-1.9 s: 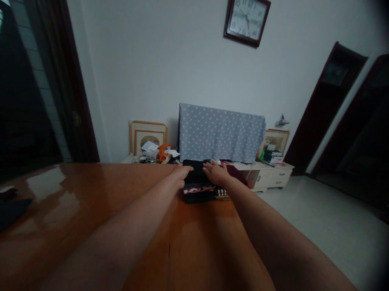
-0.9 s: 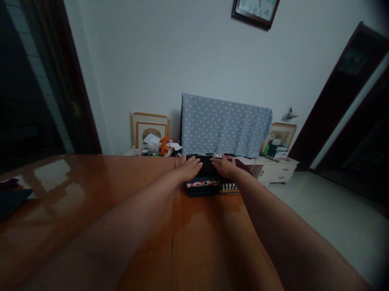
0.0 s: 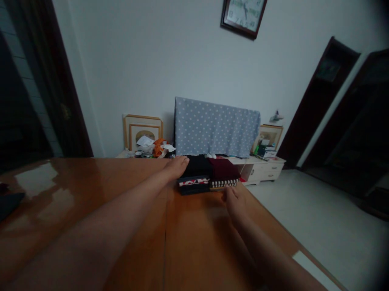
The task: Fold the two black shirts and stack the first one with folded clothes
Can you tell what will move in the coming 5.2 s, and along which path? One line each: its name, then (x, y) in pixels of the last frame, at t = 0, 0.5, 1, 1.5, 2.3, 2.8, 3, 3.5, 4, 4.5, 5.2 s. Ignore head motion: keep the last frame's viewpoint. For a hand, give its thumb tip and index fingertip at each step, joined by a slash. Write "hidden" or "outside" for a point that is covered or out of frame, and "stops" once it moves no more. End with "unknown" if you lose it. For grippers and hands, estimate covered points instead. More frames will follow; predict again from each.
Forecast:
left hand: (188, 159)/(189, 164) (185, 174)/(186, 163) (186, 174)/(189, 165) (194, 173)/(191, 166) (203, 170)/(194, 164) (209, 169)/(201, 162) (212, 170)/(202, 162) (196, 157)/(197, 160) (188, 165)/(190, 156) (181, 175)/(178, 170) (182, 178)/(178, 174)
right hand: (228, 186)/(223, 193) (217, 201)/(218, 212) (216, 203)/(217, 213) (216, 204)/(216, 213) (215, 204)/(216, 213) (215, 204)/(216, 214) (215, 204)/(215, 213) (215, 205)/(217, 214) (216, 204)/(216, 214) (213, 205)/(210, 200) (192, 155)/(190, 153)

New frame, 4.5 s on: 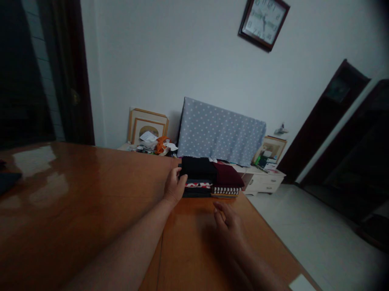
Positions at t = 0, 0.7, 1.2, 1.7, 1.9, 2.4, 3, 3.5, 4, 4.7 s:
left hand: (185, 176)/(182, 170) (186, 178)/(182, 174) (189, 176)/(184, 173) (186, 174)/(183, 172) (185, 175)/(184, 166) (185, 178)/(190, 167) (180, 174)/(184, 168) (187, 177)/(189, 174) (185, 176)/(187, 171) (177, 171)/(180, 167)
right hand: (216, 211)/(213, 206) (198, 157)/(196, 155) (198, 163)/(193, 160) (197, 164)/(193, 161) (197, 164)/(193, 161) (192, 163)/(192, 160) (188, 165)/(190, 160) (187, 166)/(188, 161) (187, 166)/(185, 162) (217, 161)/(214, 160)

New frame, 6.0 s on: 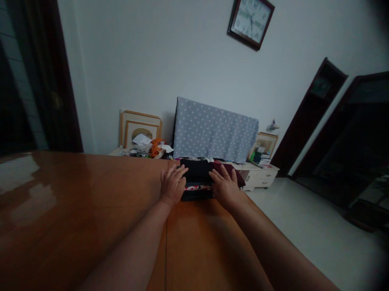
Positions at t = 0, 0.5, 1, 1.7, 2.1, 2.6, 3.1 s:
left hand: (184, 178)/(189, 170) (168, 178)/(170, 174) (161, 179)/(163, 179) (122, 208)/(126, 207) (54, 248)/(63, 241) outside outside
right hand: (215, 184)/(210, 173) (193, 241)/(193, 221) (193, 237)/(192, 224) (193, 239)/(191, 232) (193, 241)/(192, 234) (193, 244)/(190, 233) (193, 244)/(190, 235)

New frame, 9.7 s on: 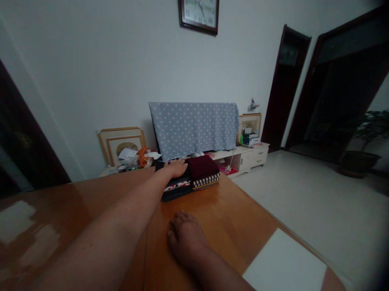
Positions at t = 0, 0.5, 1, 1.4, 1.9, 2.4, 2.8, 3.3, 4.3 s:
left hand: (187, 164)/(186, 163) (184, 157)/(183, 157) (155, 169)/(158, 168) (146, 181)/(148, 177) (41, 258)/(62, 246) outside/(3, 286) outside outside outside
right hand: (170, 233)/(172, 223) (170, 234)/(171, 225) (171, 233)/(171, 224) (171, 233)/(171, 224) (170, 234)/(170, 227) (169, 234)/(168, 227) (167, 233)/(167, 230) (170, 232)/(170, 226) (170, 234)/(170, 226)

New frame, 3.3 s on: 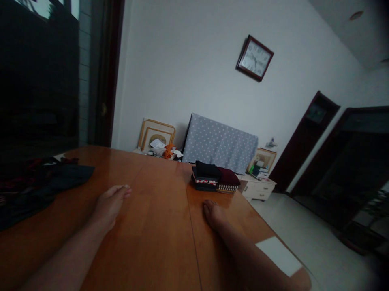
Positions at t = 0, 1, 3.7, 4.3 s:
left hand: (129, 187)/(130, 189) (130, 189)/(131, 192) (109, 247)/(97, 254) (112, 247)/(95, 254)

